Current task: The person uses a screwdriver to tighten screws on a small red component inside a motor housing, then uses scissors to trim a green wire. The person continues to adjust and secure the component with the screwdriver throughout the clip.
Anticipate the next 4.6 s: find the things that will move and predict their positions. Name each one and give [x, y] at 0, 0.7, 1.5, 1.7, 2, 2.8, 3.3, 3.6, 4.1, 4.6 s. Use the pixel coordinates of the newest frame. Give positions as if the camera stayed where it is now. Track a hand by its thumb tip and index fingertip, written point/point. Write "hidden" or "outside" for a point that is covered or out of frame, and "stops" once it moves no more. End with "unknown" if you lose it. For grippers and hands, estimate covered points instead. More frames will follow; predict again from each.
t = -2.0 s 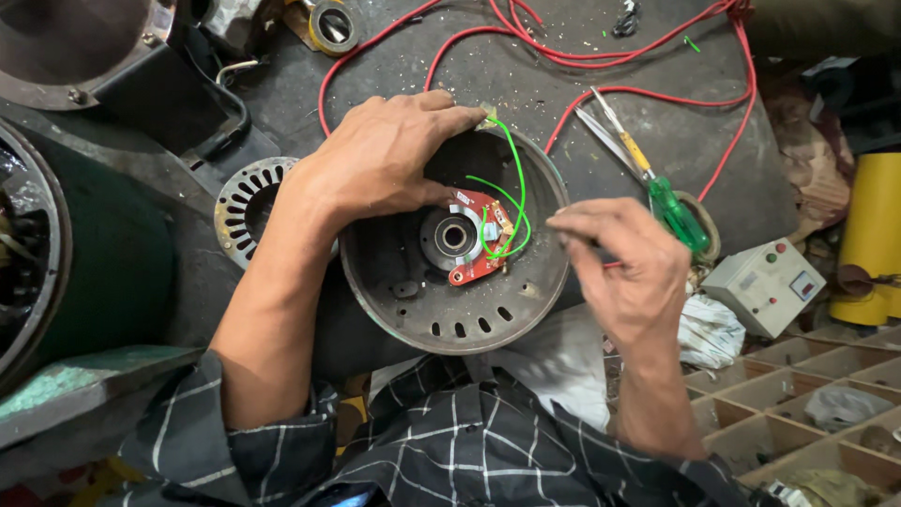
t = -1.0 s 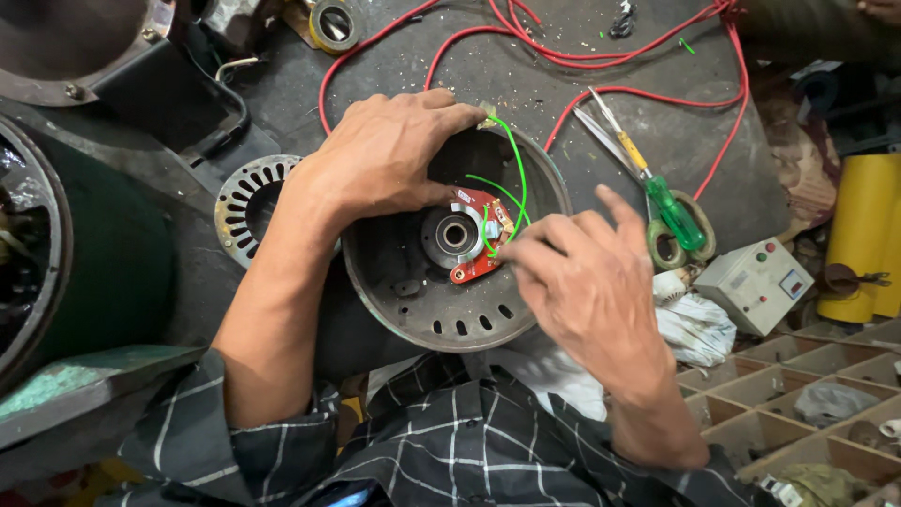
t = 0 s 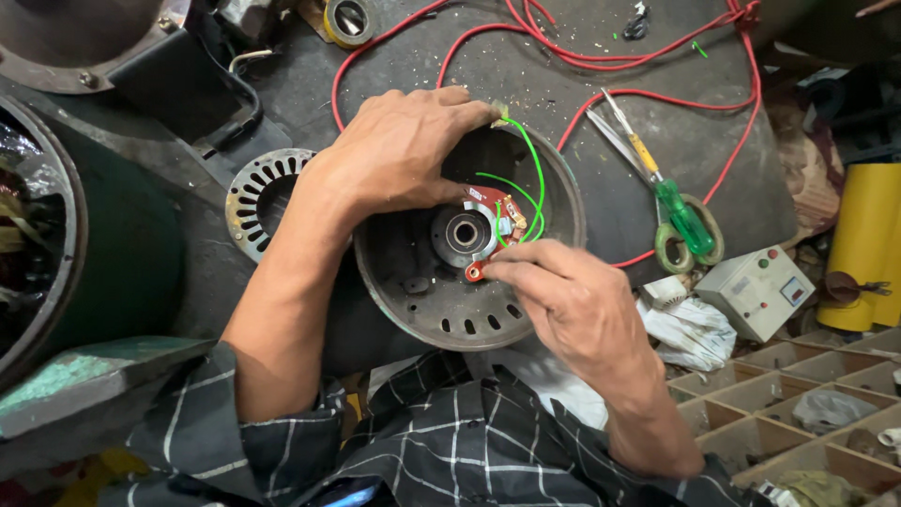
left hand: [468, 197]/[488, 115] [475, 200]/[493, 114] [469, 193]/[489, 115] [469, 192]/[489, 116] [469, 191]/[492, 116] [471, 194]/[498, 110] [466, 191]/[498, 113] [463, 189]/[505, 105] stops
right hand: [514, 290]/[488, 267] [485, 286]/[475, 253] [482, 281]/[480, 265] [486, 282]/[478, 266] [484, 282]/[477, 269] [475, 282]/[477, 265] [477, 278]/[480, 261] [477, 279]/[479, 262] [473, 279]/[481, 263] [469, 278]/[480, 262]

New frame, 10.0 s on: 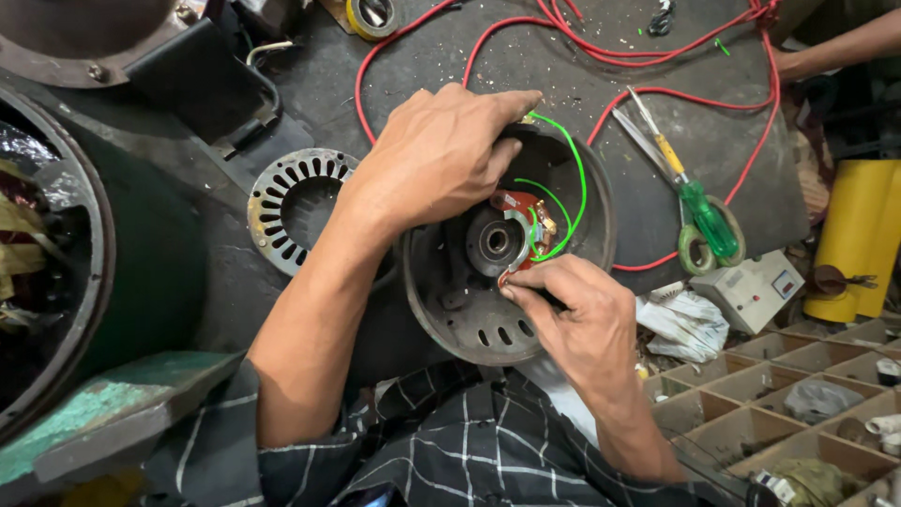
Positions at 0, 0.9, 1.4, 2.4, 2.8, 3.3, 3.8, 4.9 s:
left hand: [513, 143]/[531, 92] [514, 151]/[523, 102] stops

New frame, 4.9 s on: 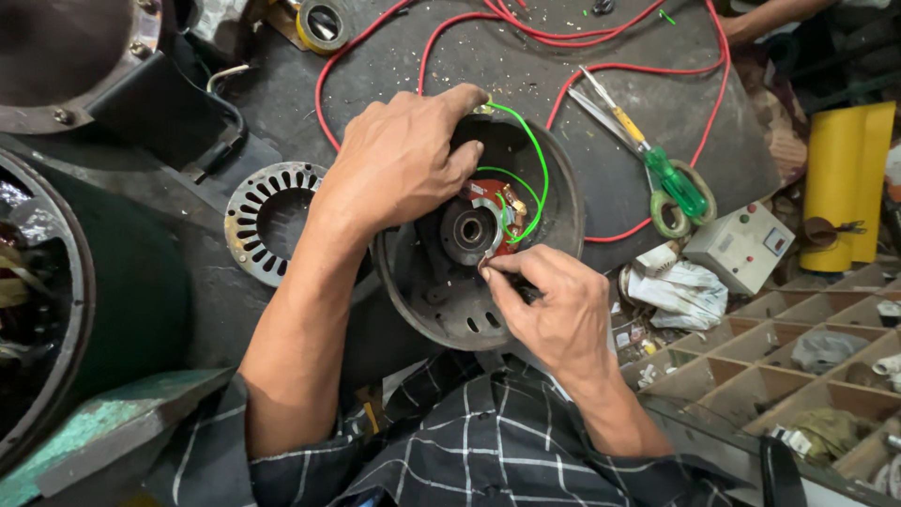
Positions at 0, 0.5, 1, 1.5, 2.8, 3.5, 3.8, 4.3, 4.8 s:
green-handled screwdriver with yellow sleeve: [649, 149] [649, 149] [648, 150] [661, 325] [625, 328] [620, 320] [616, 317] [613, 309] [613, 304]
left hand: [475, 146]/[473, 100] [470, 141]/[469, 100] [460, 123]/[466, 104] [471, 132]/[466, 103] [476, 135]/[471, 103] stops
right hand: [488, 271]/[497, 261] [532, 262]/[539, 241] [673, 189]/[680, 162] [704, 348]/[728, 327] [662, 350]/[672, 329] [657, 361]/[691, 339] [644, 357]/[645, 306] [631, 353]/[655, 310] [636, 348]/[663, 304]

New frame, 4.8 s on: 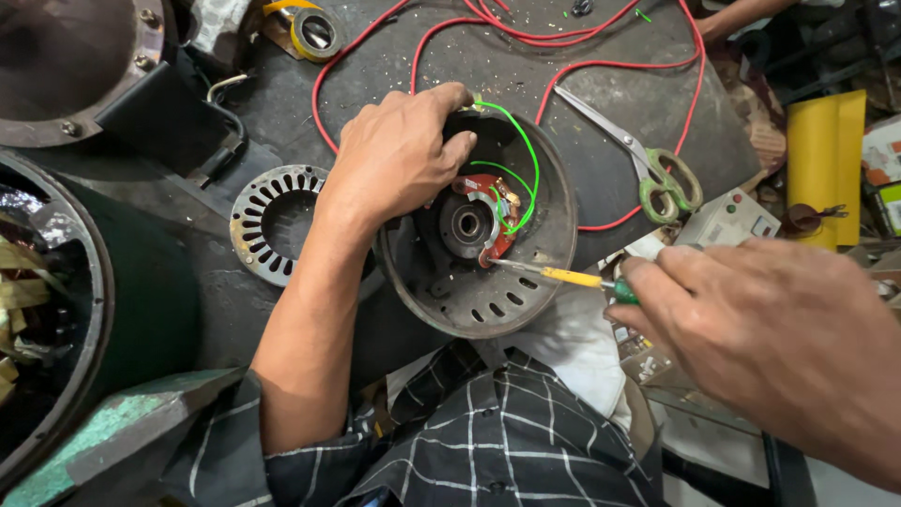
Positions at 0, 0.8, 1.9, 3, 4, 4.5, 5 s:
green-handled screwdriver with yellow sleeve: [611, 284] [609, 270] [602, 280] [588, 261] [595, 255] [592, 255] [571, 259]
left hand: [471, 137]/[460, 106] [472, 135]/[460, 103] [469, 136]/[462, 104] [469, 133]/[463, 104] [463, 127]/[462, 105] [455, 120]/[459, 106] [456, 118]/[460, 99]
right hand: [635, 326]/[658, 283] [625, 303]/[644, 261] [616, 322]/[637, 286] [658, 292]/[608, 242] [680, 277]/[611, 243] [673, 295]/[602, 249] [663, 288]/[590, 240]

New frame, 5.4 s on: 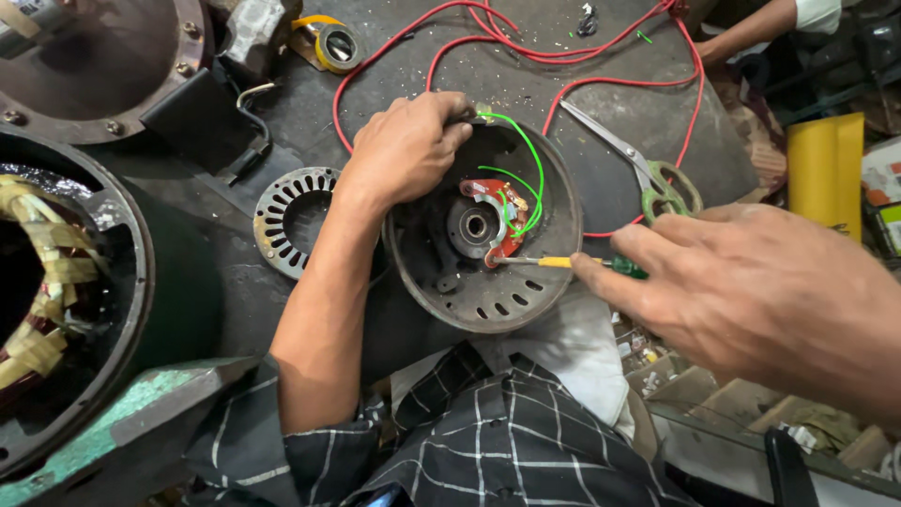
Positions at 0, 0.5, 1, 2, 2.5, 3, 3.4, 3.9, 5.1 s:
round grey metal motor end housing: [483, 225] [485, 221] [492, 177] [494, 181] [499, 178] stops
green-handled screwdriver with yellow sleeve: [591, 262] [598, 263] [629, 218] [621, 249] [609, 237] [630, 239] [642, 241] [631, 247] [633, 249]
red curved switch plate with green wires: [512, 217] [513, 214] [515, 167] stops
left hand: [467, 129]/[465, 117] [470, 123]/[468, 87] [450, 60]/[446, 23] [451, 92]/[480, 45] [473, 87]/[488, 44] [483, 84]/[482, 29] [482, 80]/[479, 18] [482, 88]/[481, 28] [479, 91]/[479, 33]
right hand: [672, 308]/[586, 251] [679, 305]/[594, 251] [683, 262]/[631, 215] [667, 281]/[617, 243] [696, 285]/[608, 232] [668, 272]/[626, 229] [663, 261]/[638, 232] [644, 254]/[610, 219] [652, 277]/[629, 239]

